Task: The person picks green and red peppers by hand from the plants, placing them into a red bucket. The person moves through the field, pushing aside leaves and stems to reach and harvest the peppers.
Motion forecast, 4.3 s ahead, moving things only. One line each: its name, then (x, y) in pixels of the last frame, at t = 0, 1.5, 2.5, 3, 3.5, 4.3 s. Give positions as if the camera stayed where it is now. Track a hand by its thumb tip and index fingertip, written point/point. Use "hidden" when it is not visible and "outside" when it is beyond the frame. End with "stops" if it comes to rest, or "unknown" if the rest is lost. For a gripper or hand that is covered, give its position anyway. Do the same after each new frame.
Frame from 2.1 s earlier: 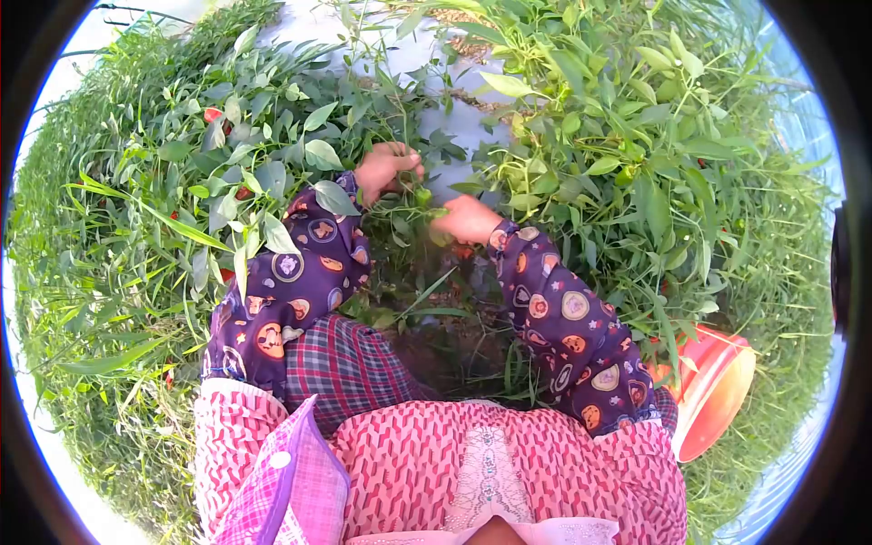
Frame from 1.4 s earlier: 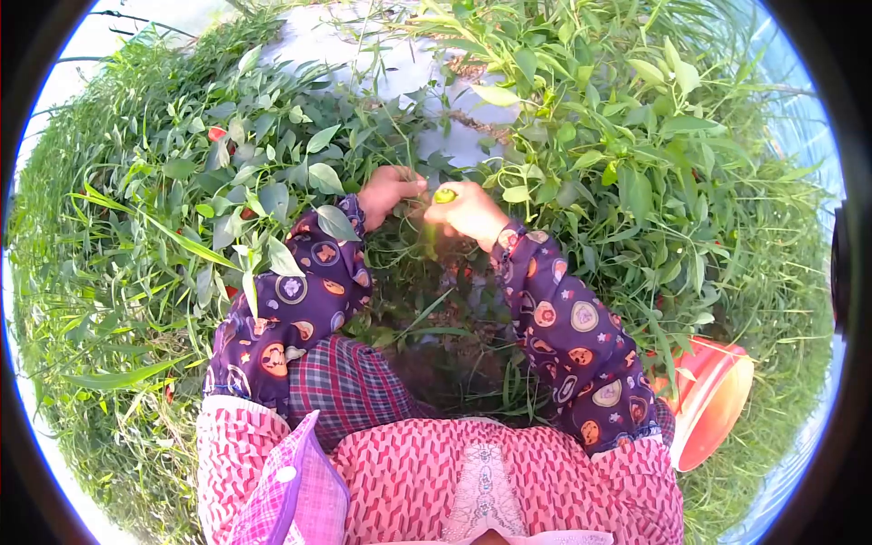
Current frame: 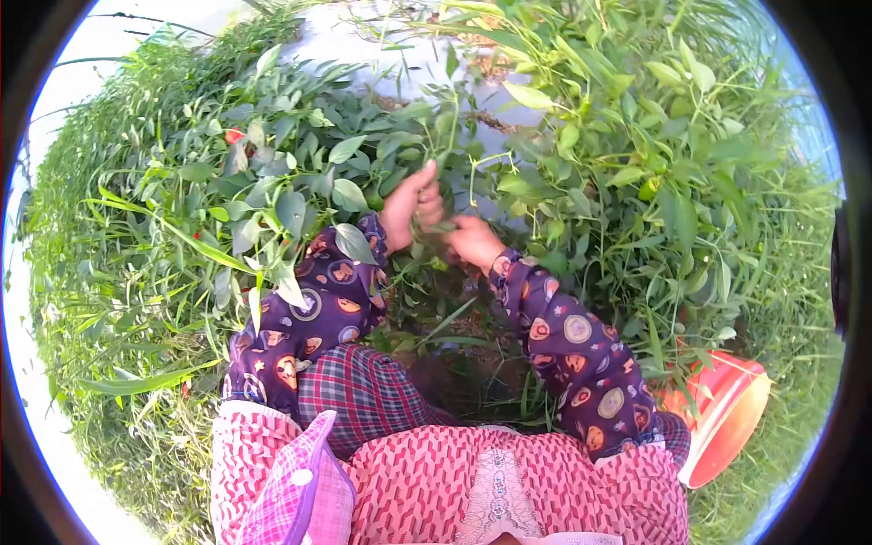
handful of green peppers: hidden (487, 211) (490, 280) hidden hidden hidden
leafy pepper plant branch: (444, 150) (447, 169) (408, 180) (401, 169) stops
left hand: (430, 161)/(421, 198) (466, 202)/(456, 218) (412, 164)/(414, 181) stops
right hand: (439, 235)/(439, 238) (485, 198)/(480, 186) (460, 256)/(471, 271) (417, 286)/(410, 279) (428, 289)/(431, 288) (437, 297)/(438, 282)

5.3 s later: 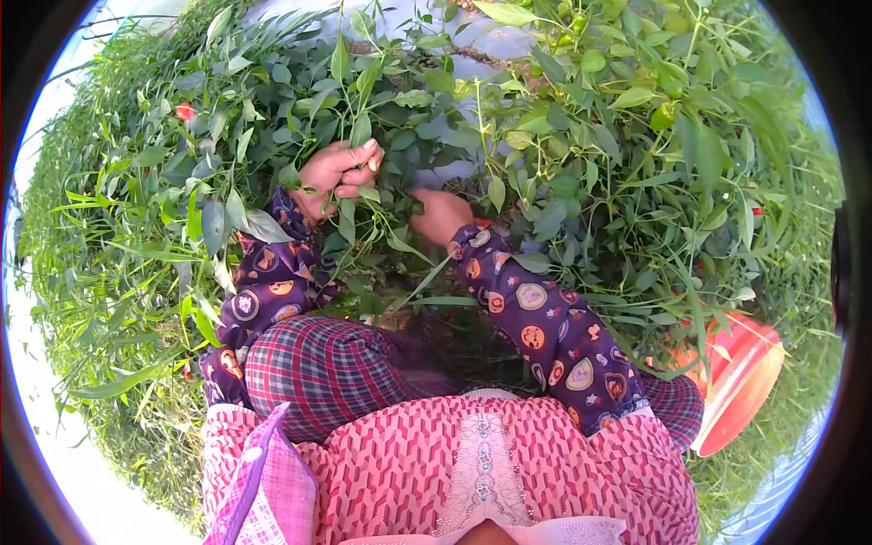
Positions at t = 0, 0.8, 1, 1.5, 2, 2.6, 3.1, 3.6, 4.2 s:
handful of green peppers: hidden hidden hidden hidden (448, 224) (622, 272) hidden hidden hidden
leafy pepper plant branch: (360, 134) (370, 191) (368, 191) (397, 177) (403, 178) (396, 118) hidden hidden hidden
left hand: (373, 142)/(370, 168) (312, 140)/(320, 142) (307, 160)/(313, 155) (414, 206)/(414, 207) (415, 221)/(410, 216) (417, 171)/(396, 140) (429, 162)/(418, 137) (337, 166)/(342, 148) (333, 155)/(340, 142)
right hand: (412, 217)/(418, 195) (427, 221)/(426, 222) (431, 217)/(433, 211) (434, 209)/(429, 187) (416, 198)/(416, 194) (601, 278)/(612, 251) (772, 366)/(777, 374) (372, 255)/(369, 250) (394, 189)/(388, 185)

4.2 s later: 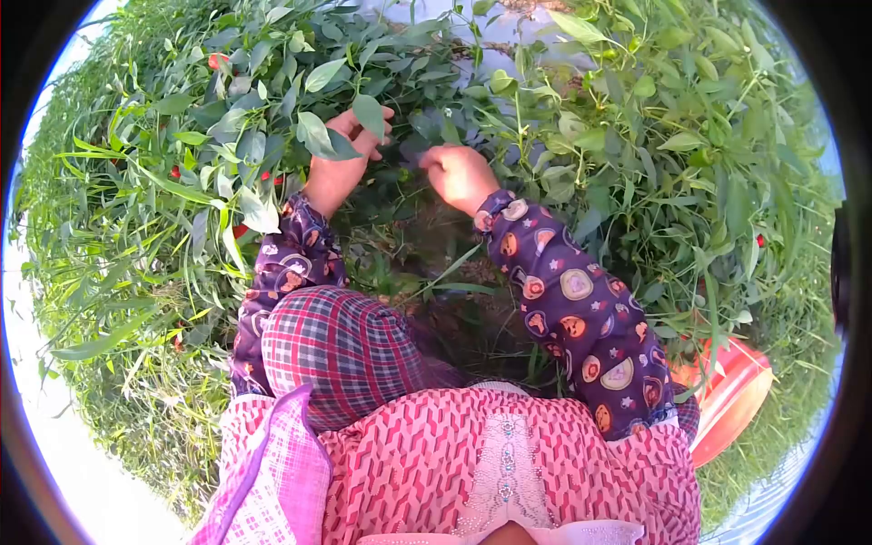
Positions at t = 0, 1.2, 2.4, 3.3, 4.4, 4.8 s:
handful of green peppers: hidden hidden (500, 164) (443, 145) (499, 182) (481, 184)
left hand: (383, 124)/(390, 113) (365, 259)/(377, 247) (371, 120)/(380, 123) (411, 162)/(401, 137) (422, 176)/(405, 185) (444, 200)/(436, 197)
right hand: (432, 168)/(426, 164) (403, 191)/(404, 182) (489, 136)/(480, 133) (462, 145)/(451, 129) (482, 159)/(477, 163) (460, 163)/(457, 174)

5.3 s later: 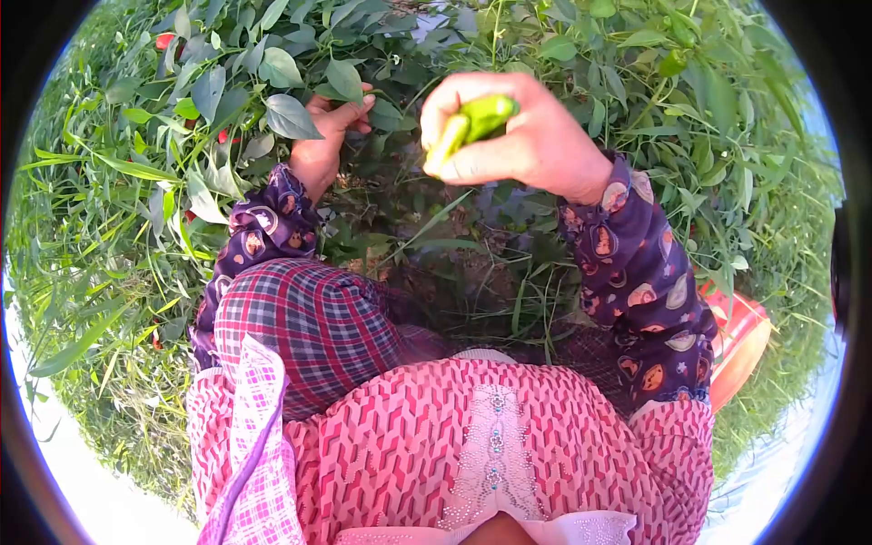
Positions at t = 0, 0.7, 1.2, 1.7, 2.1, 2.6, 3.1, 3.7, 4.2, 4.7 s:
handful of green peppers: (470, 125) (426, 220) (377, 228) (626, 177) hidden hidden hidden hidden hidden hidden
handful of red and green peppers: hidden hidden hidden hidden hidden hidden hidden hidden (605, 66) (538, 64)
left hand: (368, 99)/(368, 89) (370, 132)/(376, 133) (363, 121)/(370, 117) (324, 180)/(348, 196) (273, 229)/(285, 238) (286, 195)/(293, 200) (286, 216)/(295, 214) (236, 204)/(250, 199) (240, 182)/(247, 175) (217, 173)/(227, 170)
right hand: (443, 172)/(438, 146) (435, 229)/(429, 213) (384, 235)/(385, 223) (625, 192)/(605, 167) (747, 362)/(751, 361) (451, 185)/(448, 180) (473, 77)/(476, 75) (421, 76)/(409, 76) (597, 33)/(568, 22) (305, 142)/(312, 139)

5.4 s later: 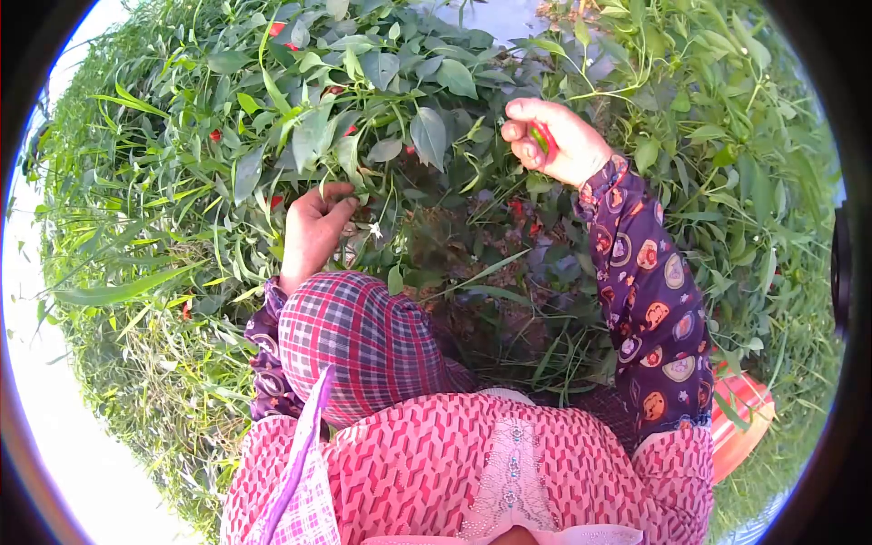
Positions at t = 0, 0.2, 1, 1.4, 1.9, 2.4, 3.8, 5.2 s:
red pepper: hidden hidden (336, 216) (194, 164) (237, 153) (332, 113) (332, 127) hidden
handful of red and green peppers: (537, 140) (534, 136) (520, 118) (512, 107) (586, 172) (474, 115) (565, 4) (686, 114)
left hand: (353, 202)/(352, 191) (360, 205)/(357, 192) (349, 215)/(336, 204) (182, 171)/(195, 140) (265, 130)/(254, 121) (360, 113)/(341, 108) (355, 137)/(346, 105) outside
right hand: (515, 109)/(514, 120) (463, 205)/(455, 207) (438, 135)/(436, 124) (511, 78)/(491, 106) (591, 135)/(571, 136) (454, 77)/(448, 55) outside (655, 79)/(655, 84)

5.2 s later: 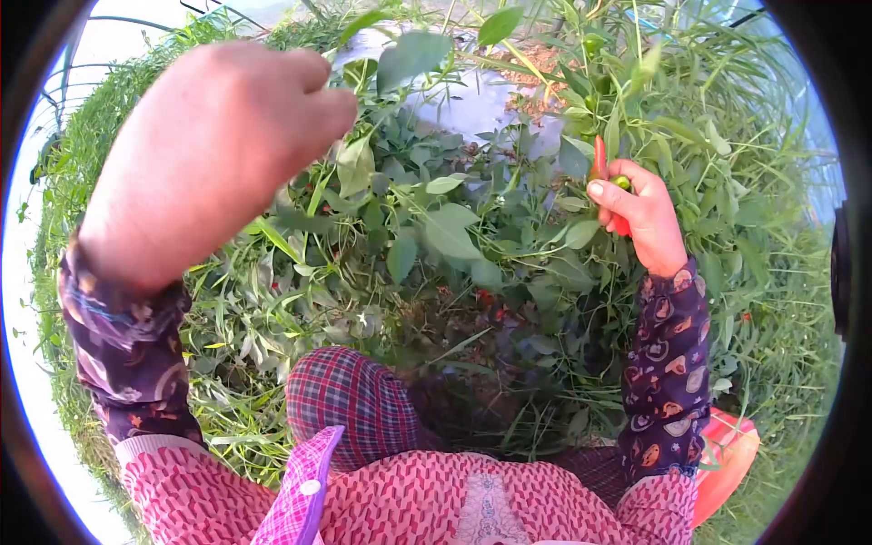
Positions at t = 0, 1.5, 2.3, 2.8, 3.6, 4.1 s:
handful of red and green peppers: (616, 207) (632, 138) (590, 136) (584, 167) (728, 159) (581, 155)
leafy pepper sprig: (409, 57) (558, 100) (547, 68) (518, 137) (381, 12) hidden
left hand: (308, 105)/(316, 98) (537, 208)/(496, 199) (520, 119)/(503, 73) (510, 123)/(514, 168) (400, 4)/(414, 22) (557, 70)/(573, 62)
right hand: (588, 185)/(592, 186) (649, 87)/(617, 70) (582, 89)/(545, 73) (572, 113)/(533, 119) (728, 179)/(758, 143) (591, 104)/(569, 94)

